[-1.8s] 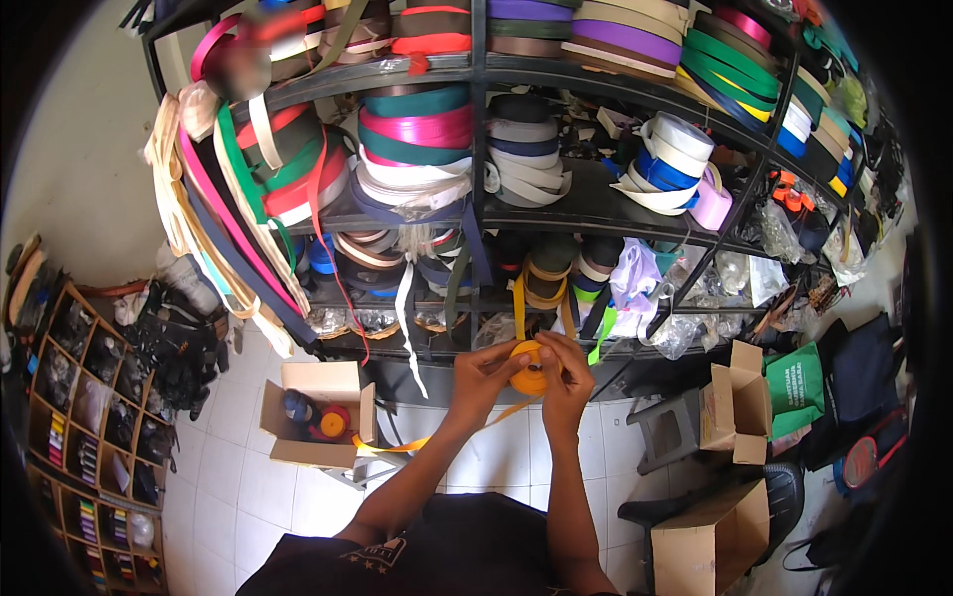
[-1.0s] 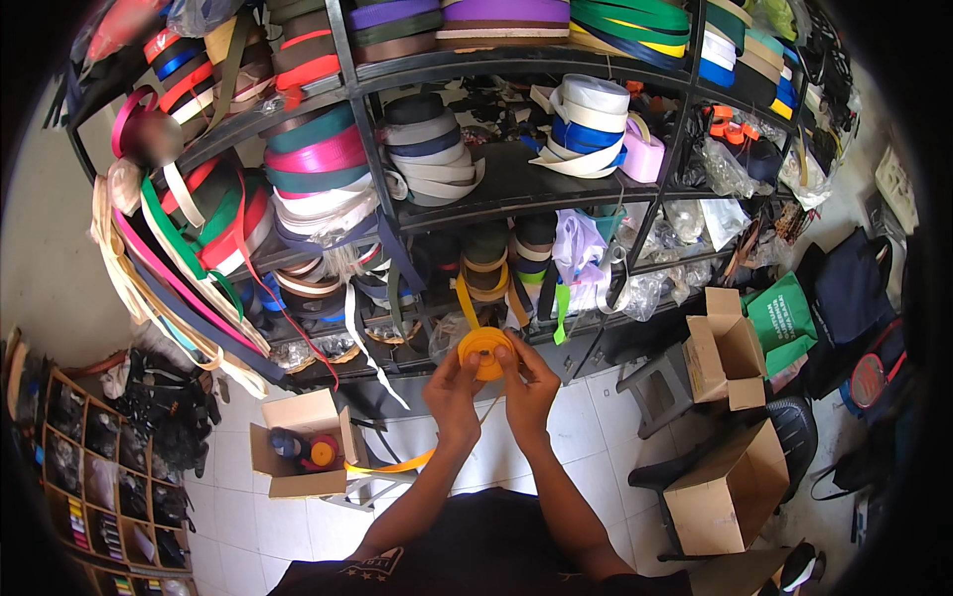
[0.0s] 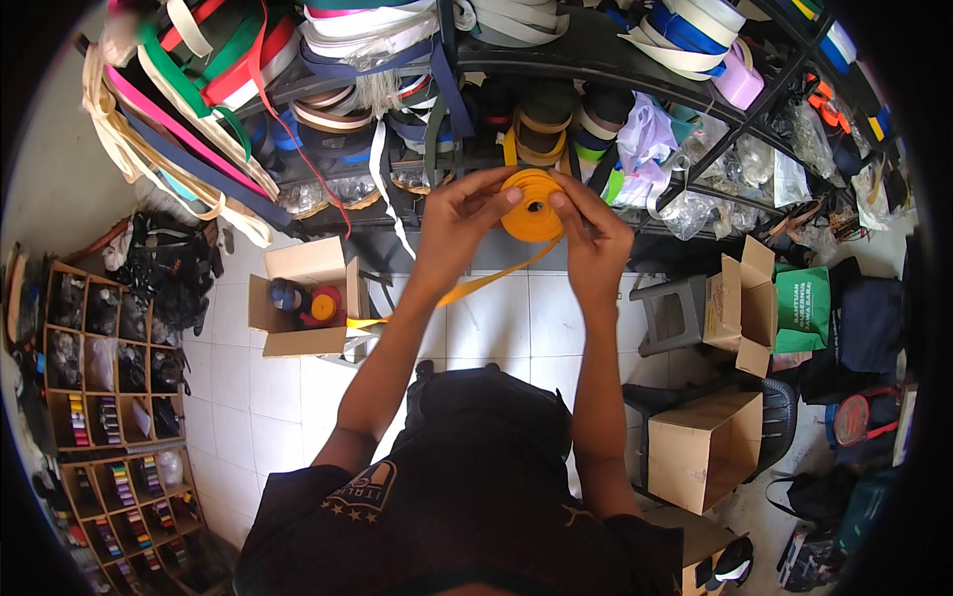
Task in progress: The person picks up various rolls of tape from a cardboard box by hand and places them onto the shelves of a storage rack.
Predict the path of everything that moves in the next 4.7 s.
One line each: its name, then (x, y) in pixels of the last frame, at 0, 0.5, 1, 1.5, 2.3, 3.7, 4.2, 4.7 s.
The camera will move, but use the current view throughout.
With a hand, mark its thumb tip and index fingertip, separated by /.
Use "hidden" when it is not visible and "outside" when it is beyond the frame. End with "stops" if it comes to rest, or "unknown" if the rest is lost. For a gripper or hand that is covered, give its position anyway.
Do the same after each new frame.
yellow webbing roll with loose tail: (533, 206) (517, 213) (453, 203) (411, 211) (395, 227) (423, 222) (445, 198) (469, 205)
left hand: (513, 185)/(509, 167) (497, 198)/(503, 187) (432, 191)/(437, 168) (404, 221)/(411, 176) (387, 242)/(392, 201) (411, 212)/(421, 199) (430, 192)/(441, 180) (459, 192)/(466, 181)
right hand: (561, 196)/(565, 173) (529, 189)/(528, 171) (469, 205)/(491, 178) (428, 215)/(430, 186) (399, 237)/(404, 207) (438, 212)/(446, 190) (464, 187)/(473, 172) (476, 185)/(477, 170)

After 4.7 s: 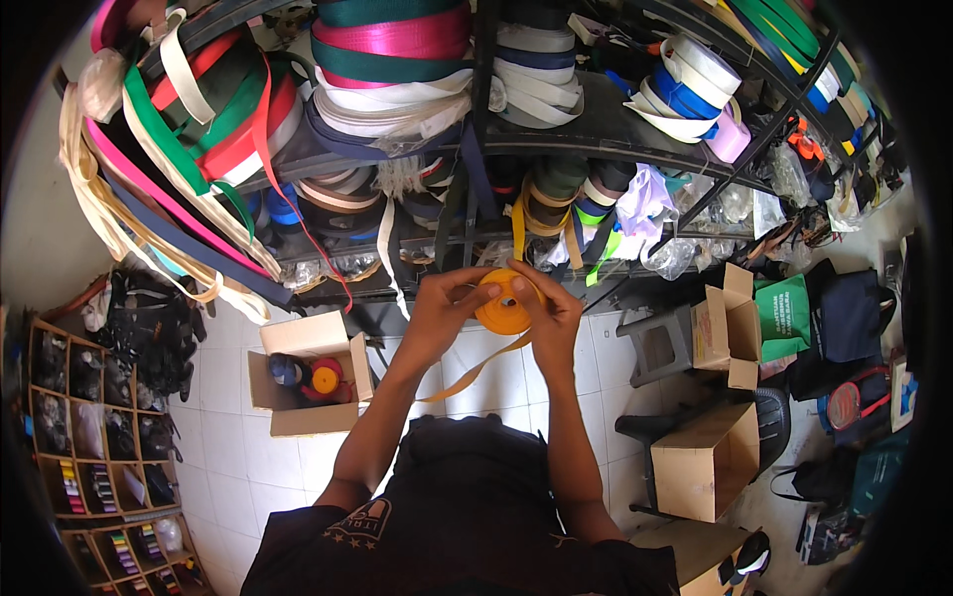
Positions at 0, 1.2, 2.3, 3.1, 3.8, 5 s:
yellow webbing roll with loose tail: (506, 301) (539, 287) (550, 353) (516, 445) (537, 462) (596, 387)
left hand: (497, 290)/(496, 273) (528, 292)/(516, 274) (549, 345)/(537, 329) (512, 447)/(496, 420) (530, 454)/(522, 436) (594, 374)/(579, 372)
right hand: (515, 284)/(511, 265) (565, 287)/(565, 262) (569, 329)/(554, 313) (541, 438)/(534, 406) (547, 454)/(541, 427) (601, 359)/(589, 351)

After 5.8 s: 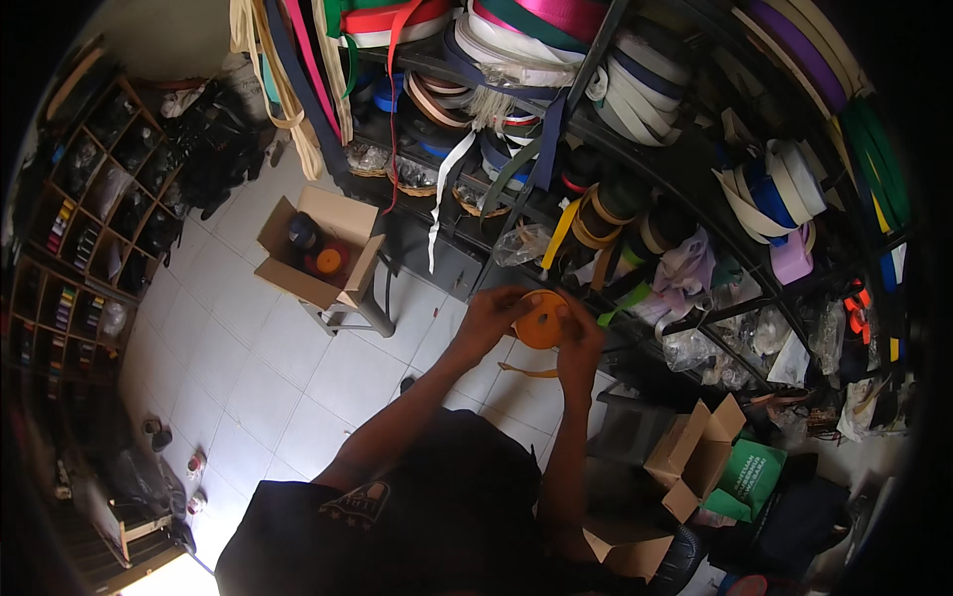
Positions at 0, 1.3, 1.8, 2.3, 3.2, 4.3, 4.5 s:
yellow webbing roll with loose tail: (542, 319) (497, 304) (559, 284) (605, 299) (592, 276) (567, 273) (561, 291)
left hand: (536, 299)/(531, 297) (504, 281)/(503, 288) (557, 262)/(556, 264) (600, 277)/(597, 280) (583, 257)/(579, 254) (556, 283)/(553, 268) (565, 267)/(560, 265)
right hand: (565, 304)/(565, 291) (513, 283)/(514, 277) (583, 284)/(583, 278) (642, 305)/(634, 296) (611, 298)/(616, 286) (593, 285)/(601, 278) (594, 285)/(597, 274)

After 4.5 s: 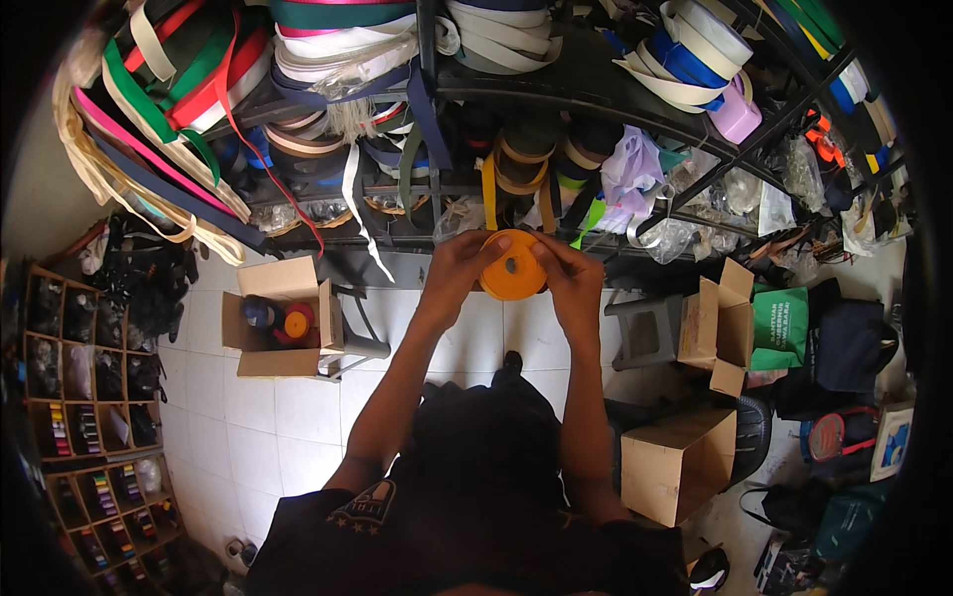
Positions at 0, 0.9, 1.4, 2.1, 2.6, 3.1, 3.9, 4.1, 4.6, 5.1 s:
yellow webbing roll with loose tail: (512, 265) (560, 233) (544, 247) (500, 243) (512, 279) (521, 280) (526, 265) (522, 268) (518, 250) (530, 284)
left hand: (503, 243)/(499, 237) (536, 223)/(531, 220) (538, 230)/(532, 230) (486, 232)/(488, 229) (501, 241)/(506, 251) (518, 248)/(520, 248) (513, 236)/(511, 236) (510, 236)/(510, 237) (495, 232)/(492, 226) (536, 258)/(532, 246)
right hand: (542, 244)/(541, 230) (584, 227)/(583, 216) (577, 223)/(569, 223) (536, 251)/(537, 234) (541, 260)/(538, 247) (548, 252)/(539, 245) (563, 256)/(558, 244) (565, 255)/(556, 244) (547, 262)/(553, 242) (552, 260)/(550, 244)

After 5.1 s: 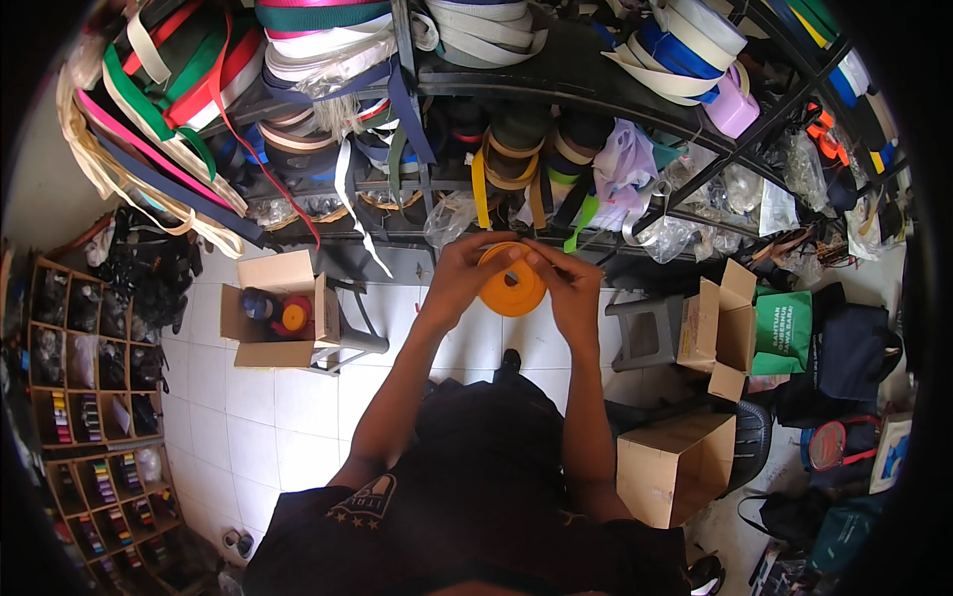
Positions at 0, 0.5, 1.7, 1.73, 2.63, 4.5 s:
yellow webbing roll with loose tail: (511, 279) (497, 259) (513, 81) (516, 64) outside outside
left hand: (516, 252)/(514, 241) (484, 229)/(482, 221) (475, 62)/(473, 51) (484, 50)/(472, 37) outside (317, 310)/(310, 304)
right hand: (533, 254)/(533, 239) (533, 258)/(538, 246) (508, 134)/(573, 86) (511, 115)/(575, 69) outside (308, 307)/(304, 296)

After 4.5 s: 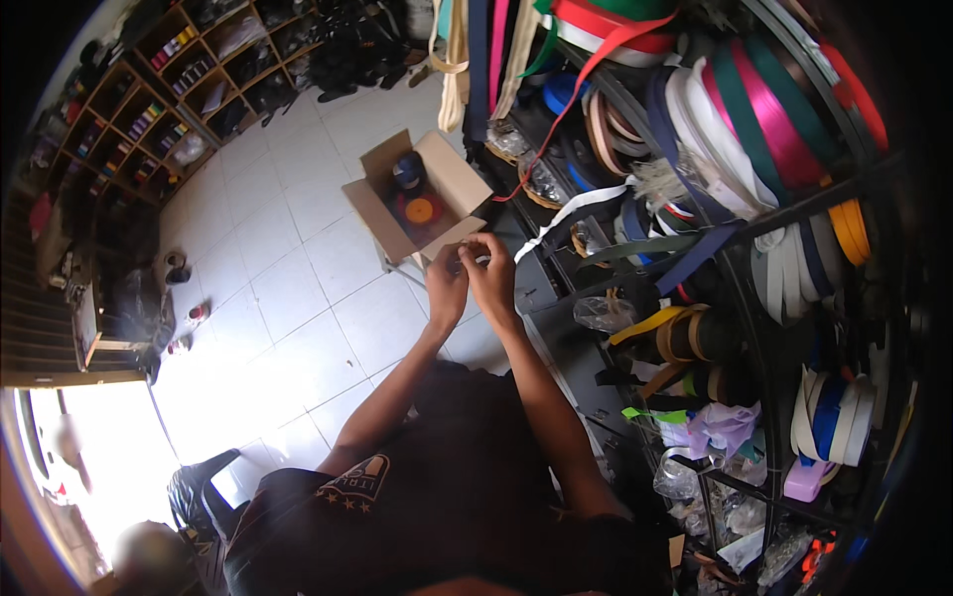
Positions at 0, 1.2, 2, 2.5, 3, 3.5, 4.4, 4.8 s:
tightly wound yellow webbing roll: (418, 210) (420, 207) (425, 201) (510, 295) (738, 404) (872, 266) (854, 215) (850, 214)
left hand: (465, 257)/(464, 245) (422, 223)/(415, 208) (417, 234)/(435, 191) (487, 327)/(522, 265) (687, 412)/(751, 349) (853, 262)/(858, 192) (845, 248)/(844, 195) (688, 353)/(712, 349)
right hand: (464, 249)/(470, 237) (464, 317)/(468, 320) (433, 278)/(447, 278) (500, 313)/(539, 307) (693, 416)/(759, 397) (860, 262)/(877, 266) (860, 260)/(860, 246) (751, 364)/(754, 364)

